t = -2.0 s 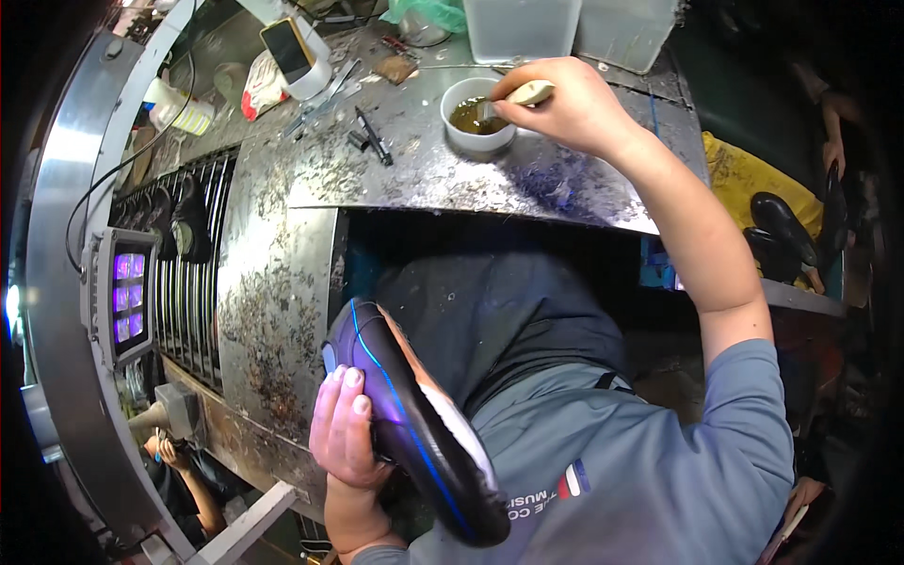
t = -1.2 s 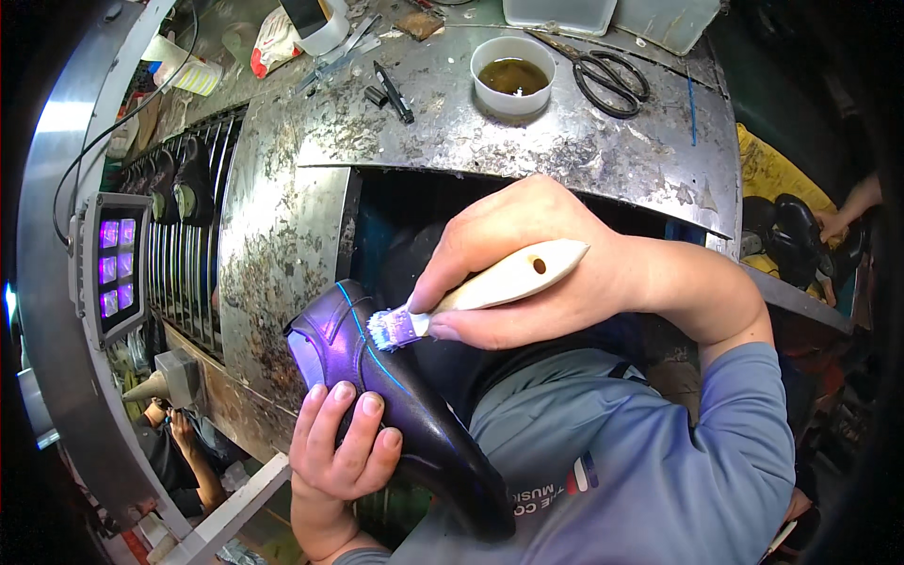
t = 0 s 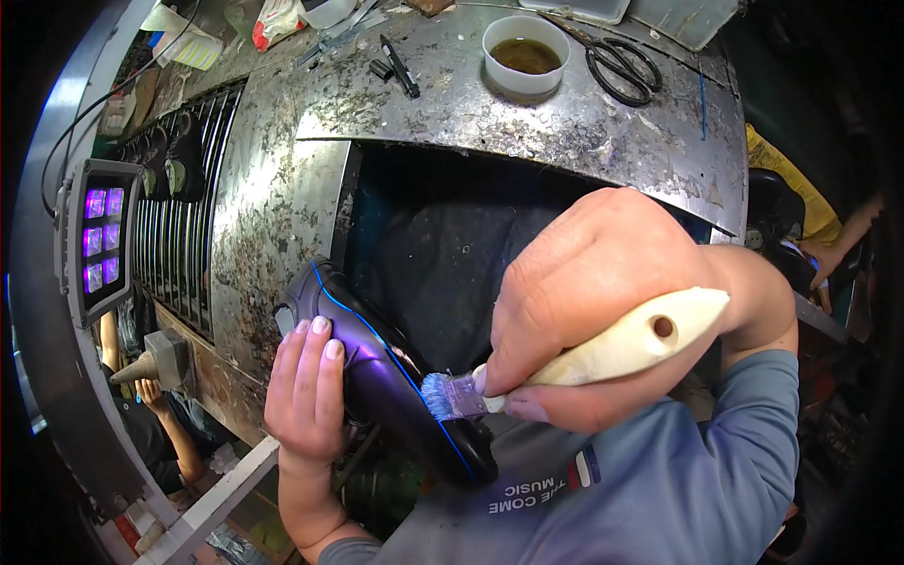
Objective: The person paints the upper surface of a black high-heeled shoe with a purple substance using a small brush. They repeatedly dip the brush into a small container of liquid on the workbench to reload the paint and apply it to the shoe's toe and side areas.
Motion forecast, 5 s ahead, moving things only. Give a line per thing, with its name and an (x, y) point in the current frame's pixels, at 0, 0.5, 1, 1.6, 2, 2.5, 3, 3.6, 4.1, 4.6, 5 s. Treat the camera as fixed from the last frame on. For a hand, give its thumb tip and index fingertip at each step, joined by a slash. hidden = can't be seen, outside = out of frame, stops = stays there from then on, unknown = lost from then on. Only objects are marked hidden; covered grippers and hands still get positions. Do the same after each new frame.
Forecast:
black leather shoe: (379, 374) (378, 362) (372, 351) (385, 352) (386, 355) (393, 356) (421, 357) (423, 354) (418, 360) (420, 352) (428, 347)
small brush with cream handle: (579, 362) (618, 390) (598, 394) (509, 344) (497, 346) (517, 293) (550, 47) (542, 126) (496, 334) (533, 366) (581, 389)
left hand: (339, 362)/(331, 341) (366, 361)/(318, 318) (418, 392)/(368, 330) (421, 423)/(400, 355) (389, 400)/(400, 339) (369, 376)/(385, 324) (371, 363)/(395, 317) (380, 357)/(404, 313) (385, 360)/(410, 311) (379, 347)/(397, 312) (364, 337)/(401, 291)
right hand: (519, 390)/(507, 381) (543, 410)/(533, 403) (498, 385)/(478, 372) (445, 346)/(419, 333) (452, 355)/(434, 338) (478, 325)/(455, 305) (536, 53)/(539, 42) (520, 157)/(501, 124) (467, 352)/(450, 337) (508, 381)/(492, 360) (550, 387)/(530, 369)

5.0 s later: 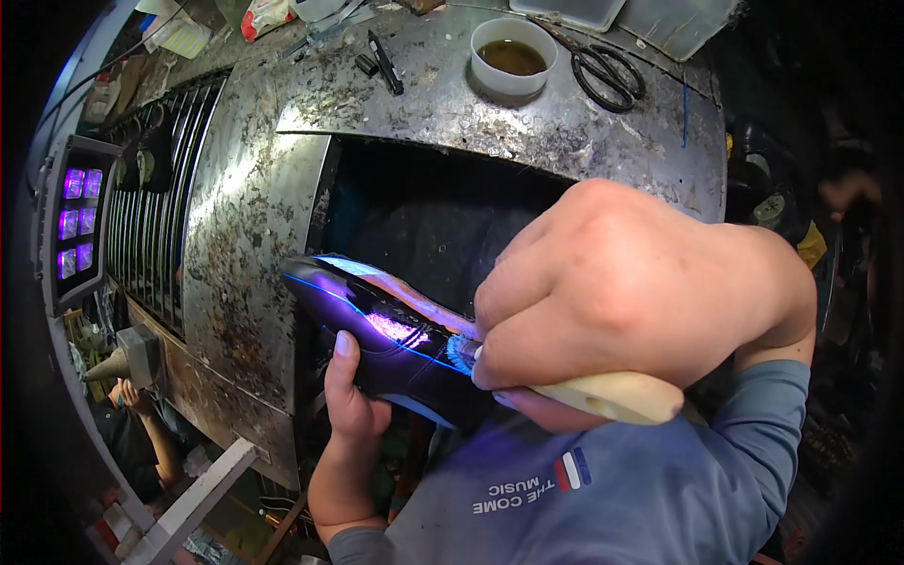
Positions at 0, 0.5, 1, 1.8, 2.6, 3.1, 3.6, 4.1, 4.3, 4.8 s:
black leather shoe: (403, 346) (412, 342) (424, 342) (438, 325) (383, 374) (381, 387) (378, 400) (373, 400) (374, 398) (377, 364)
small brush with cream handle: (565, 384) (596, 405) (578, 34) (582, 37) (493, 354) (496, 360) (515, 352) (493, 346) (491, 339) (517, 225)
left hand: (338, 335)/(376, 289) (344, 319)/(402, 277) (377, 319)/(437, 298) (386, 325)/(447, 296) (389, 341)/(429, 318) (409, 339)/(448, 330) (430, 344)/(462, 353) (435, 345)/(459, 361) (430, 342)/(450, 351) (336, 348)/(386, 304)
right hand: (533, 383)/(512, 365) (538, 389)/(521, 378) (558, 39)/(556, 24) (565, 39)/(560, 29) (435, 373)/(403, 361) (438, 375)/(409, 363) (445, 384)/(416, 371) (441, 385)/(415, 377) (453, 376)/(428, 371) (516, 252)/(490, 223)

